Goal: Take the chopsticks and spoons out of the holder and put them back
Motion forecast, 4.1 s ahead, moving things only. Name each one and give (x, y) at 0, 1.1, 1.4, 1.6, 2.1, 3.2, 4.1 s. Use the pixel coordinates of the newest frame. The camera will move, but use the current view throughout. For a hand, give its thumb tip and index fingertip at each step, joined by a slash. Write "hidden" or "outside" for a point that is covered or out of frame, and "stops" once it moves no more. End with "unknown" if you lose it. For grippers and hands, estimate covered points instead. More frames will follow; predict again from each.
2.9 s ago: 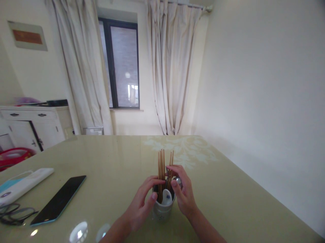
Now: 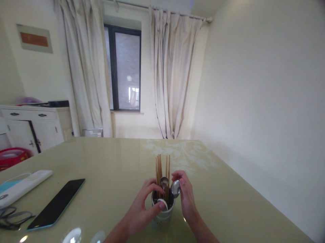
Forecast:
gray utensil holder: (163, 215) (163, 215) (163, 215) (163, 215) (163, 215) (163, 215) (168, 199)
bunch of wooden chopsticks: (160, 175) (160, 177) (160, 177) (160, 177) (161, 176) (164, 175) (197, 156)
slim metal spoon: (165, 183) (165, 183) (165, 183) (165, 183) (165, 183) (170, 183) (204, 158)
large metal spoon: (175, 189) (172, 193) (171, 192) (171, 193) (169, 193) (172, 193) (203, 165)
white ceramic spoon: (162, 205) (163, 206) (162, 205) (162, 205) (159, 200) (162, 197) (195, 166)
left hand: (164, 203)/(163, 195) (163, 206)/(164, 195) (164, 205)/(164, 196) (164, 205)/(164, 196) (163, 205)/(162, 195) (171, 199)/(170, 189) unknown
right hand: (181, 177)/(173, 176) (177, 181)/(173, 184) (173, 186)/(171, 185) (173, 185)/(171, 187) (173, 186)/(175, 193) (168, 180)/(166, 181) (162, 195)/(169, 176)

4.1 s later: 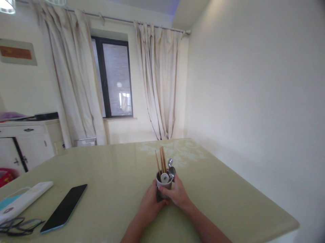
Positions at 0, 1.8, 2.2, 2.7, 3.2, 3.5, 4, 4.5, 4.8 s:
gray utensil holder: (164, 188) (185, 166) (185, 166) (176, 171) (154, 194) (153, 197) (149, 195) stops
bunch of wooden chopsticks: (163, 166) (163, 166) (163, 166) (163, 166) (163, 166) (163, 166) (147, 172) (147, 171) (147, 169)
right hand: (160, 187)/(164, 171) (155, 190)/(153, 185) (189, 159)/(198, 156) (173, 168)/(180, 159) (151, 206)/(157, 170) (151, 204)/(154, 174) (144, 201)/(149, 178) (145, 200)/(151, 174) (146, 199)/(151, 174)

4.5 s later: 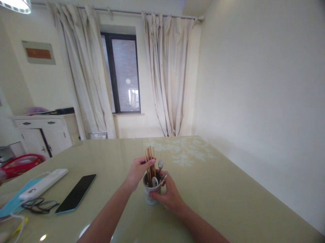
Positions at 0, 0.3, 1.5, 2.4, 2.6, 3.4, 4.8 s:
bunch of wooden chopsticks: (151, 168) (151, 166) (133, 162) (131, 186) (131, 185) (130, 177) (130, 177)
slim metal spoon: (160, 166) (160, 166) (160, 166) (160, 166) (161, 165) hidden (132, 171)
large metal spoon: (163, 179) (163, 179) (163, 179) (163, 179) (163, 179) (163, 179) (124, 167)
left hand: (157, 159)/(156, 162) (155, 156)/(155, 157) (136, 150)/(135, 150) (143, 160)/(143, 158) (161, 162)/(161, 163) unknown

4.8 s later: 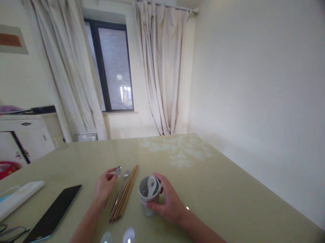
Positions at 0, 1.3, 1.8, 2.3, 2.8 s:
gray utensil holder: (150, 198) (151, 194) (156, 183) (136, 180) (132, 179)
large metal spoon: (117, 172) (120, 180) hidden hidden hidden
white ceramic spoon: (151, 186) (117, 171) (122, 172) hidden hidden
left hand: (120, 172)/(118, 170) (119, 168)/(117, 170) (125, 169)/(127, 168) (142, 175)/(137, 163) (119, 167)/(123, 165)
right hand: (148, 207)/(153, 175) (150, 205)/(159, 169) (155, 188)/(162, 168) (156, 194)/(155, 177) (161, 184)/(161, 177)

